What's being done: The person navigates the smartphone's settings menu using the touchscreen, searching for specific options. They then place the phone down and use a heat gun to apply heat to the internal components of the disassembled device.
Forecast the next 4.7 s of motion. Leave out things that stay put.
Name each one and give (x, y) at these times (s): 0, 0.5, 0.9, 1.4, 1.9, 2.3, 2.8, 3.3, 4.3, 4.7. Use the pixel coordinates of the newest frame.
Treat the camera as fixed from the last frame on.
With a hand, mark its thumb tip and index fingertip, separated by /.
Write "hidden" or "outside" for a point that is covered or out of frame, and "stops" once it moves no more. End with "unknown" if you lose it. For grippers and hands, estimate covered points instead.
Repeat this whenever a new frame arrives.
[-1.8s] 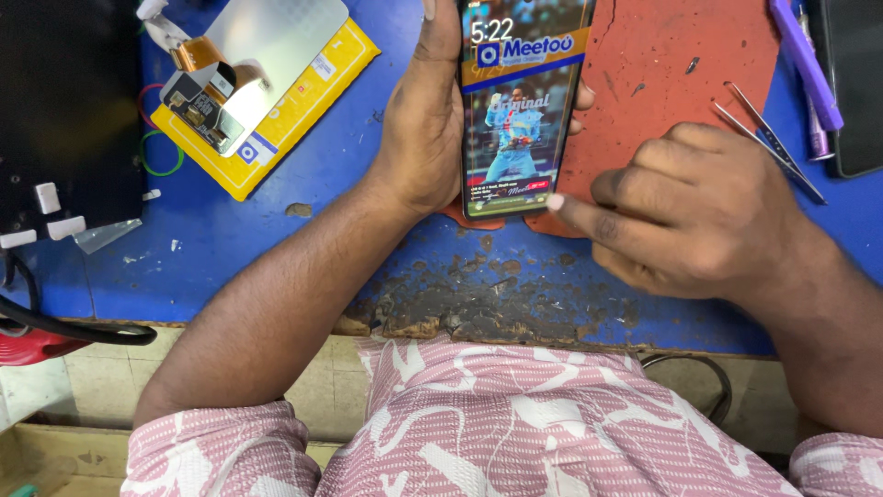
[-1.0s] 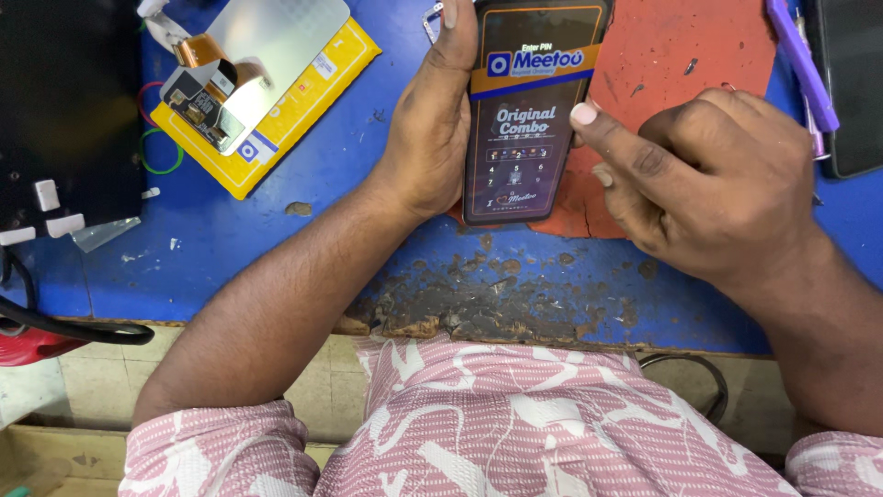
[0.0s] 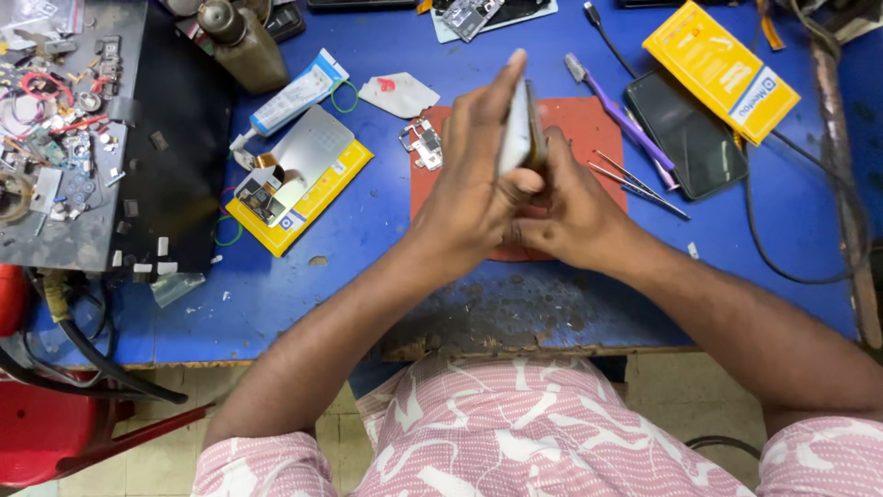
smartphone body: (519, 131) (500, 144) (525, 153) (556, 167) (516, 214) stops
yellow-backed phone display panel: (534, 131) (620, 129) (782, 121) (795, 142) (635, 217) stops
black glue tube: hidden hidden hidden hidden hidden hidden hidden hidden (532, 305) (615, 243)
left hand: (535, 182)/(504, 68) (492, 204)/(431, 71) (490, 209)/(451, 96) (490, 228)/(478, 114) (483, 226)/(495, 169) (462, 142)/(473, 117) unknown
right hand: (496, 230)/(512, 149) (565, 200)/(611, 79) (696, 187)/(770, 66) (803, 171)/(871, 127) (856, 231)/(881, 211) (822, 285)/(826, 276) (731, 394)/(717, 381) (609, 279)/(592, 277) (560, 305)/(568, 277) (611, 245)/(630, 225)

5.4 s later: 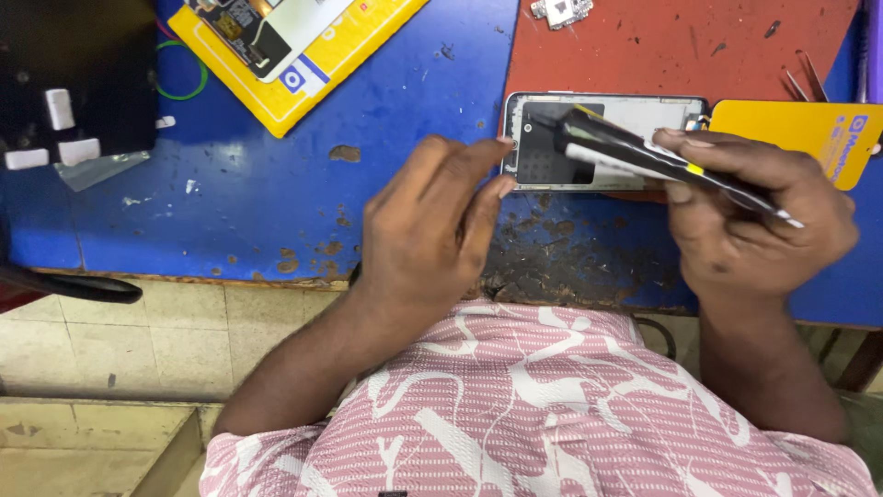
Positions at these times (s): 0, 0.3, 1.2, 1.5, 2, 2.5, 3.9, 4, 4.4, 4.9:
black glue tube: (662, 162) (676, 212) (673, 151) (637, 152) (630, 152) (629, 150) (644, 151) (646, 152) (656, 152) (671, 155)
left hand: (512, 183)/(512, 152) (524, 198)/(516, 194) (398, 158)/(396, 176) (390, 139)/(387, 146) (380, 140)/(383, 124) (384, 144)/(391, 143) (374, 146)/(388, 143) (380, 146)/(391, 142) (416, 153)/(393, 160) (433, 187)/(448, 170)
right hand: (670, 171)/(692, 152) (684, 209)/(713, 200) (692, 153)/(715, 139) (655, 159)/(671, 144) (641, 159)/(664, 143) (642, 162)/(664, 143) (672, 161)/(681, 149) (675, 160)/(683, 150) (686, 159)/(690, 157) (706, 159)/(705, 155)

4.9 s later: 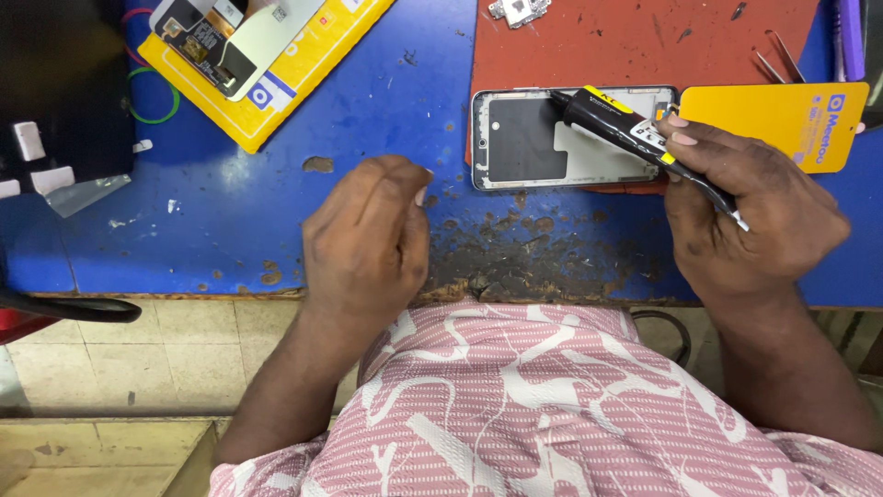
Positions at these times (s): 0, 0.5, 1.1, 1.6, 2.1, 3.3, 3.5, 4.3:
black glue tube: (647, 145) (663, 145) (690, 146) (712, 145) (736, 146) (726, 155) (720, 151) (603, 145)
left hand: (409, 195)/(420, 176) (475, 231)/(491, 212) (465, 228)/(481, 213) (458, 235)/(476, 217) stops
right hand: (684, 146)/(681, 143) (700, 154)/(704, 150) (722, 165)/(730, 152) (752, 166)/(753, 152) (773, 167)/(777, 159) (768, 203)/(773, 178) (760, 204)/(765, 169) (645, 158)/(646, 137)

